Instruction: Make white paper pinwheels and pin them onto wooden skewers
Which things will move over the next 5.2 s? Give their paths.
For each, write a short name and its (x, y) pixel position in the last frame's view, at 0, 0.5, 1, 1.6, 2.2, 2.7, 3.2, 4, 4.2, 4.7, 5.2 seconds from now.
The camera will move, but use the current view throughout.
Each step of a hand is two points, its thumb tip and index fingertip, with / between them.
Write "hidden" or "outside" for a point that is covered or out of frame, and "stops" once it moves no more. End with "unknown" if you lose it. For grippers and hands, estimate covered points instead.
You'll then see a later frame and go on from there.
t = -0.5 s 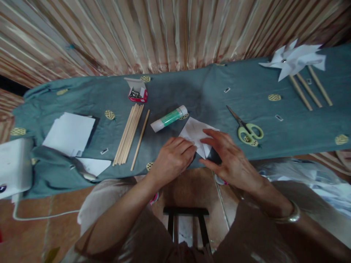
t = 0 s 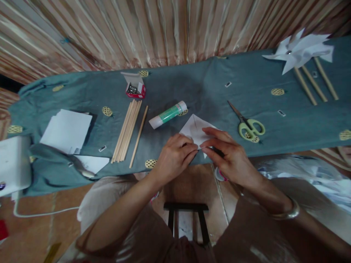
white paper square for a pinwheel: (197, 134) (198, 133) (198, 133) (199, 133) (198, 134) (197, 133) (198, 133) (202, 138) (202, 141) stops
left hand: (198, 152)/(198, 150) (196, 150)/(200, 145) (196, 148)/(200, 146) (196, 147)/(199, 145) (195, 147)/(199, 145) (194, 148)/(198, 144) (194, 147)/(198, 144) (187, 145)/(194, 142) (188, 146)/(195, 140) (203, 160)/(203, 156) (200, 159)/(199, 158)
right hand: (206, 149)/(201, 150) (203, 142)/(201, 144) (204, 141)/(202, 142) (205, 142)/(202, 143) (206, 142)/(195, 139) (204, 146)/(194, 141) (207, 145)/(195, 139) (213, 134)/(213, 123) (212, 138)/(212, 128) (215, 141)/(215, 129) (220, 158)/(212, 151)

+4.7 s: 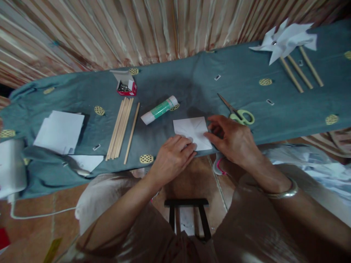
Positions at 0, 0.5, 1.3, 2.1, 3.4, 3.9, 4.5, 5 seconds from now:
right hand: (206, 133)/(206, 122) (211, 149)/(203, 143) (199, 140)/(196, 142) (198, 141)/(196, 141) (195, 148)/(187, 146) (208, 139)/(193, 138) (196, 145)/(189, 146) (207, 125)/(198, 118)

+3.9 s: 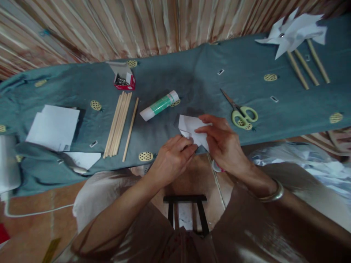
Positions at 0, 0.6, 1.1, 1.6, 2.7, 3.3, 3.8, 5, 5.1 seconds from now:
left hand: (195, 152)/(197, 148) (195, 152)/(196, 151) (192, 150)/(195, 146) (176, 136)/(182, 133) (187, 145)/(187, 145) (189, 150)/(191, 147) (191, 153)/(196, 146) (193, 149)/(194, 146) (193, 149)/(194, 145)
right hand: (209, 137)/(194, 135) (197, 142)/(190, 144) (209, 122)/(200, 114) (211, 126)/(202, 123) (209, 142)/(200, 131) (202, 138)/(196, 139) (196, 134)/(194, 136) stops

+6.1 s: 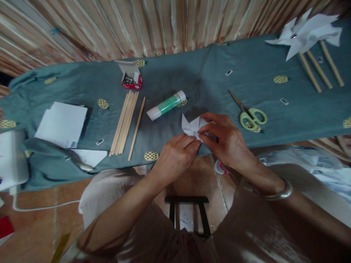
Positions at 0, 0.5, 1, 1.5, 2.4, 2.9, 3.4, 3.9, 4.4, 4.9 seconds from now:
white paper square for a pinwheel: (196, 129) (197, 129) (197, 129) (198, 129) (197, 129) (196, 128) (200, 130) (200, 131) stops
left hand: (199, 147)/(199, 146) (198, 148)/(199, 145) (200, 149)/(200, 145) (198, 148)/(199, 145) (199, 148)/(200, 145) (198, 148)/(200, 145) (199, 148)/(201, 144) (189, 140)/(195, 136) (194, 142)/(199, 133) (202, 151)/(203, 148)
right hand: (203, 134)/(198, 134) (205, 137)/(196, 135) (211, 139)/(196, 137) (213, 135)/(197, 135) (209, 138)/(195, 138) (202, 137)/(192, 138) (211, 125)/(204, 112) (214, 124)/(208, 122) (215, 132)/(211, 132) (216, 133)/(214, 134)

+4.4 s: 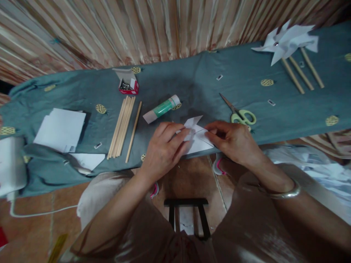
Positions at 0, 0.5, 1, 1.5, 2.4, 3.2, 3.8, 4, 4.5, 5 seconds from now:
left hand: (188, 143)/(192, 134) (197, 151)/(197, 148) (180, 139)/(184, 132) (197, 153)/(197, 144) (191, 147)/(194, 147) (192, 150)/(198, 144) (193, 151)/(198, 148) stops
right hand: (208, 133)/(204, 133) (209, 134)/(208, 135) (211, 132)/(208, 133) (210, 133)/(208, 133) (213, 146)/(205, 143) (201, 139)/(199, 140) (199, 139)/(199, 141) stops

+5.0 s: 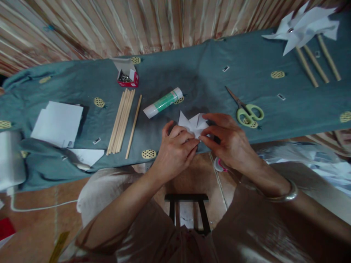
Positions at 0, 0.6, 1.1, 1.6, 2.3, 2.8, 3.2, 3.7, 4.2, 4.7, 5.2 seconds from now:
white paper square for a pinwheel: (194, 127) (194, 128) (194, 128) (194, 127) (192, 126) (196, 129) (196, 129) (198, 130) (200, 133) (203, 126) (194, 134)
left hand: (197, 146)/(201, 144) (197, 146)/(201, 144) (197, 145)/(200, 144) (193, 143)/(198, 138) (183, 135)/(189, 133) (191, 139)/(196, 136) (187, 135)/(189, 133) (193, 137)/(196, 132) (196, 139)/(199, 123) (182, 128)/(177, 117) (175, 115)/(191, 123)
right hand: (203, 136)/(201, 139) (207, 135)/(196, 133) (203, 138)/(191, 137) (202, 137)/(187, 133) (207, 134)/(194, 126) (209, 133)/(203, 129) (209, 135)/(203, 132) (207, 136)/(203, 133) (200, 139)/(202, 139) (208, 128)/(208, 129) (198, 143)/(196, 146)

